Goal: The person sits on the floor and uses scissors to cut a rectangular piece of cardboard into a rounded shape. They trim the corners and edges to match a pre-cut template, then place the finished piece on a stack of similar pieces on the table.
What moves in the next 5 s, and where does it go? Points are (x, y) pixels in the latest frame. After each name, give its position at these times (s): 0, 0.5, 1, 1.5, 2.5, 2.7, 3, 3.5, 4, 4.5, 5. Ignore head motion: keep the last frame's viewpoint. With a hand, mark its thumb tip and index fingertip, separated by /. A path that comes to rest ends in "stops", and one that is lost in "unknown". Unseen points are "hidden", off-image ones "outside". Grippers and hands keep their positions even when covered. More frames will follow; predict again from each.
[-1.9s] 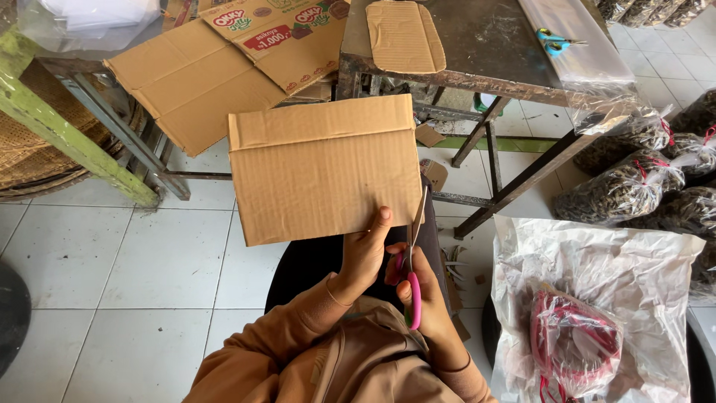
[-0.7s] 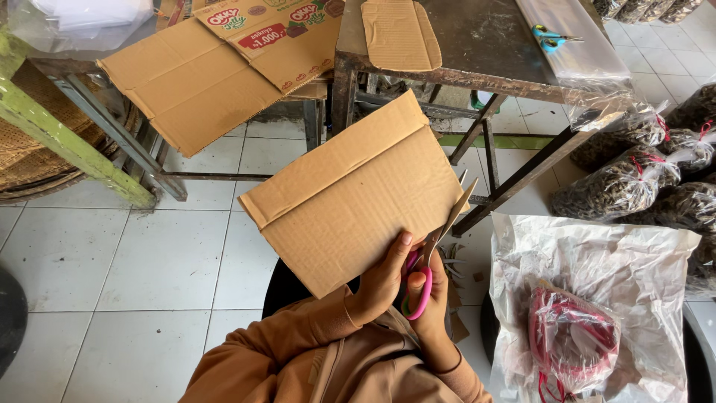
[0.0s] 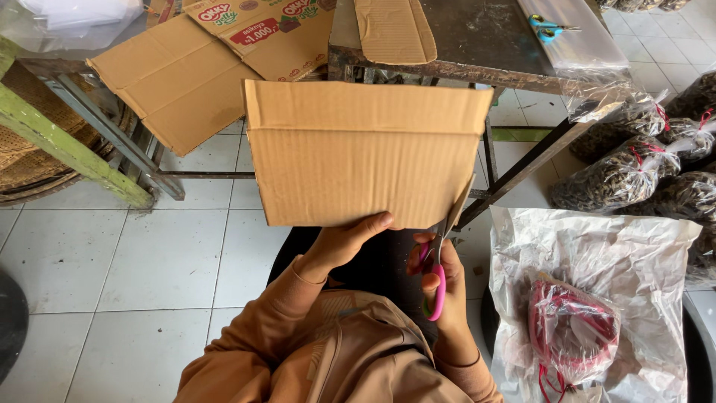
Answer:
plain brown cardboard piece: (364, 157) (379, 167) (380, 172) (380, 177) (389, 194) (388, 194) (374, 185) (368, 165) (382, 136) (368, 133) (387, 151)
pink-handled scissors: (440, 244) (445, 244) (450, 243) (453, 241) (467, 235) (466, 233) (464, 231) (463, 233) (460, 230) (479, 222) (504, 224)
left hand: (384, 217)/(390, 221) (389, 231)/(393, 231) (388, 238)/(392, 238) (388, 243)/(391, 244) (392, 255)/(396, 258) (390, 255)/(392, 258) (371, 252)/(374, 249) (352, 230)/(360, 195) (344, 173)/(349, 179) (325, 166)/(334, 175) (340, 176)/(347, 182)
right hand: (432, 286)/(418, 241) (428, 280)/(422, 243) (432, 282)/(432, 242) (440, 278)/(433, 240) (452, 264)/(446, 229) (450, 266)/(448, 231) (451, 269)/(447, 235) (445, 271)/(445, 237) (445, 276)/(443, 237) (448, 244)/(513, 203) (459, 250)/(491, 212)

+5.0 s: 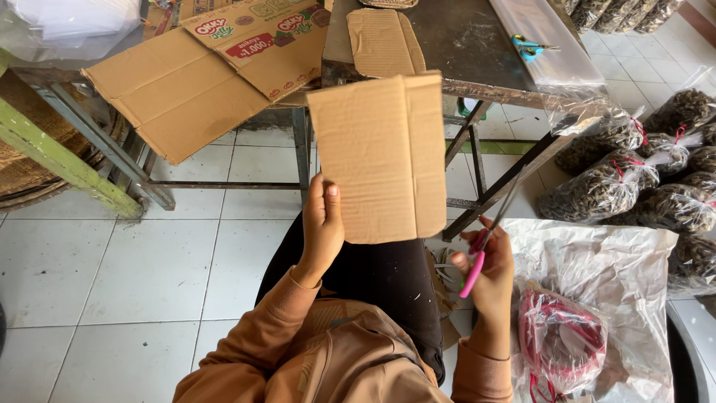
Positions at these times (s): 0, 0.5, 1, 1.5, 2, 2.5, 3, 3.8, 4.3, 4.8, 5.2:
plain brown cardboard piece: (379, 160) (438, 183) (404, 183) (395, 195) (385, 191) (369, 186) (358, 169) (356, 167) (371, 172) (379, 181) (385, 191)
pink-handled scissors: (492, 229) (478, 237) (459, 232) (465, 233) (463, 234) (455, 233) (436, 236) (427, 244) (436, 243) (443, 242) (450, 242)
left hand: (334, 184)/(341, 190) (380, 279)/(405, 229) (374, 244)/(379, 236) (362, 248)/(367, 239) (353, 245)/(354, 243) (329, 229)/(334, 211) (364, 294)/(388, 220) (406, 216)/(404, 226) (411, 230)/(414, 226) (411, 243)/(416, 240) (414, 258)/(419, 259)
right hand: (450, 255)/(480, 218) (438, 251)/(459, 234) (447, 265)/(445, 223) (455, 268)/(443, 227) (447, 269)/(442, 232) (439, 273)/(435, 239) (414, 257)/(419, 239) (407, 271)/(406, 245) (419, 267)/(412, 244) (426, 261)/(417, 242) (435, 263)/(425, 240)

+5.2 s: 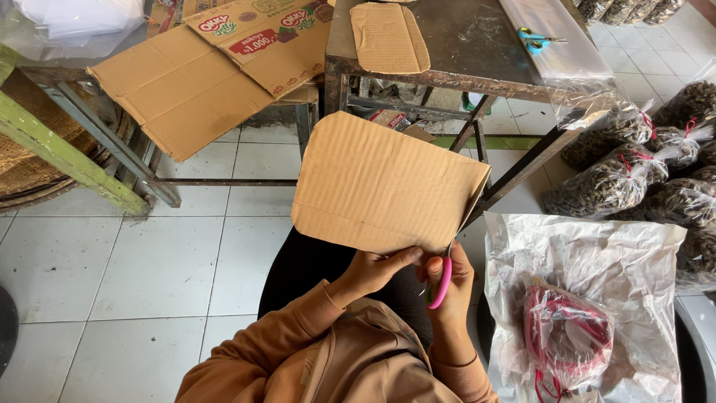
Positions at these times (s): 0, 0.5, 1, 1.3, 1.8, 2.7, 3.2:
plain brown cardboard piece: (387, 187) (388, 191) (373, 177) (371, 162) (414, 189) (373, 239) (393, 192)
pink-handled scissors: (453, 238) (460, 235) (457, 229) (453, 225) (492, 231) (461, 227) (488, 229)
left hand: (416, 255)/(422, 256) (416, 256)/(413, 255) (377, 249)/(381, 227) (361, 236)/(366, 211) (375, 236)/(385, 212) (333, 191)/(336, 197) (370, 236)/(380, 228)
right hand: (437, 260)/(428, 237) (443, 257)/(438, 230) (442, 265)/(441, 231) (437, 257)/(434, 231) (449, 243)/(468, 230) (421, 251)/(440, 235) (464, 234)/(471, 221)

